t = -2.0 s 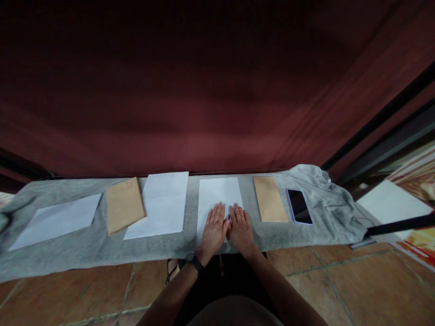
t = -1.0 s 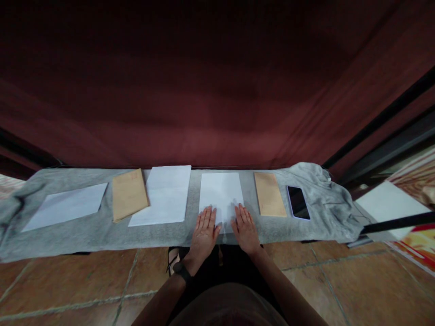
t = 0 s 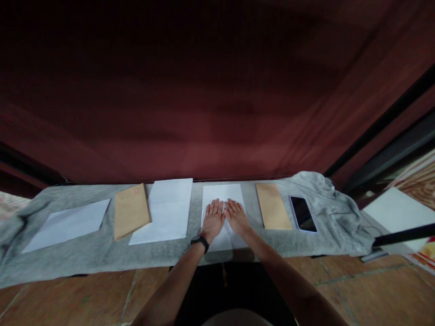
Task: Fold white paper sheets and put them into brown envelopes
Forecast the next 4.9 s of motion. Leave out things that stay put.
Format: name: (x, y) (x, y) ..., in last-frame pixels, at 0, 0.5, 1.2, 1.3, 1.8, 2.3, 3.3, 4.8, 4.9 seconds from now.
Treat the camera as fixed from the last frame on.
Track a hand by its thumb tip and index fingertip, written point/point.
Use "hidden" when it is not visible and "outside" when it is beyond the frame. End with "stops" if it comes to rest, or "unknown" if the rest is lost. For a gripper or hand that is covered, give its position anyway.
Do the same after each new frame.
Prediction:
left hand: (223, 213)/(222, 203) (217, 206)/(212, 197) (224, 202)/(220, 193) (225, 199)/(221, 191) (217, 218)/(214, 205) (223, 242)/(223, 226) (205, 250)/(218, 236) (205, 237)/(206, 237) (205, 236)/(206, 236)
right hand: (226, 211)/(225, 203) (226, 199)/(226, 190) (230, 195)/(235, 186) (230, 195)/(236, 186) (230, 194)/(236, 186) (227, 205)/(229, 195) (244, 242)/(242, 228) (251, 238)/(245, 232) (251, 234)/(246, 231)

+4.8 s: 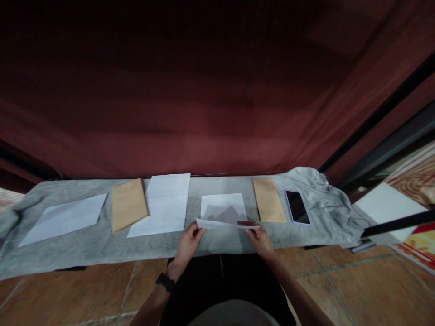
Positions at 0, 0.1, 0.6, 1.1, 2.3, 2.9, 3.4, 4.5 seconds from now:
left hand: (203, 229)/(204, 229) (203, 228)/(204, 228) (202, 224)/(204, 226) (202, 224)/(199, 213) (220, 217)/(220, 207) (217, 211)/(211, 201) (216, 211)/(208, 201) (218, 235)/(220, 223)
right hand: (247, 230)/(242, 225) (248, 227)/(243, 224) (247, 220)/(246, 225) (246, 222)/(245, 216) (223, 221)/(222, 209) (230, 210)/(235, 200) (234, 215)/(236, 202) (232, 202)/(232, 196)

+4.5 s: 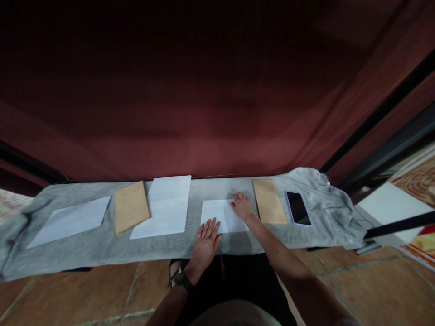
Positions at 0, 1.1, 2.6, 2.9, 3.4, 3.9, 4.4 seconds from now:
left hand: (219, 237)/(220, 224) (217, 240)/(222, 227) (214, 236)/(221, 231) (208, 240)/(219, 231) (204, 240)/(217, 230) (210, 245)/(226, 232) (232, 231)/(234, 218)
right hand: (232, 203)/(232, 197) (239, 222)/(238, 225) (252, 233)/(240, 224) (250, 237)/(237, 226) (247, 235)/(235, 227) (243, 248)/(233, 230) (247, 233)/(236, 227)

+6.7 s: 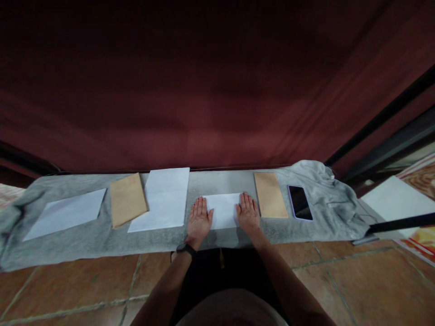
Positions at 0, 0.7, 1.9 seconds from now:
left hand: (210, 211)/(204, 200) (213, 223)/(207, 209) (218, 210)/(218, 198)
right hand: (239, 206)/(243, 195) (236, 217)/(239, 203) (222, 208)/(221, 198)

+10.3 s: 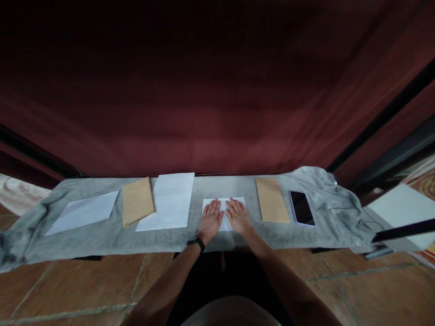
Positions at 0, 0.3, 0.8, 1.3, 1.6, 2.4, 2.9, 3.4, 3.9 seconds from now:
white paper sheet: (224, 214) (224, 214) (225, 214) (225, 214) (225, 214) (225, 214) (224, 214) (226, 215) (228, 187)
left hand: (222, 214)/(221, 203) (214, 213)/(209, 203) (224, 214)/(219, 202) (217, 214)/(217, 203) (217, 214)/(211, 203) (220, 227)/(220, 213) (212, 218)/(203, 207) (210, 220)/(203, 209) (200, 220)/(200, 211)
right hand: (227, 211)/(227, 203) (234, 210)/(238, 200) (235, 210)/(240, 200) (221, 214)/(222, 204) (233, 212)/(235, 201) (227, 220)/(225, 210) (240, 209)/(244, 199) (245, 214)/(244, 215) (236, 206)/(232, 204)

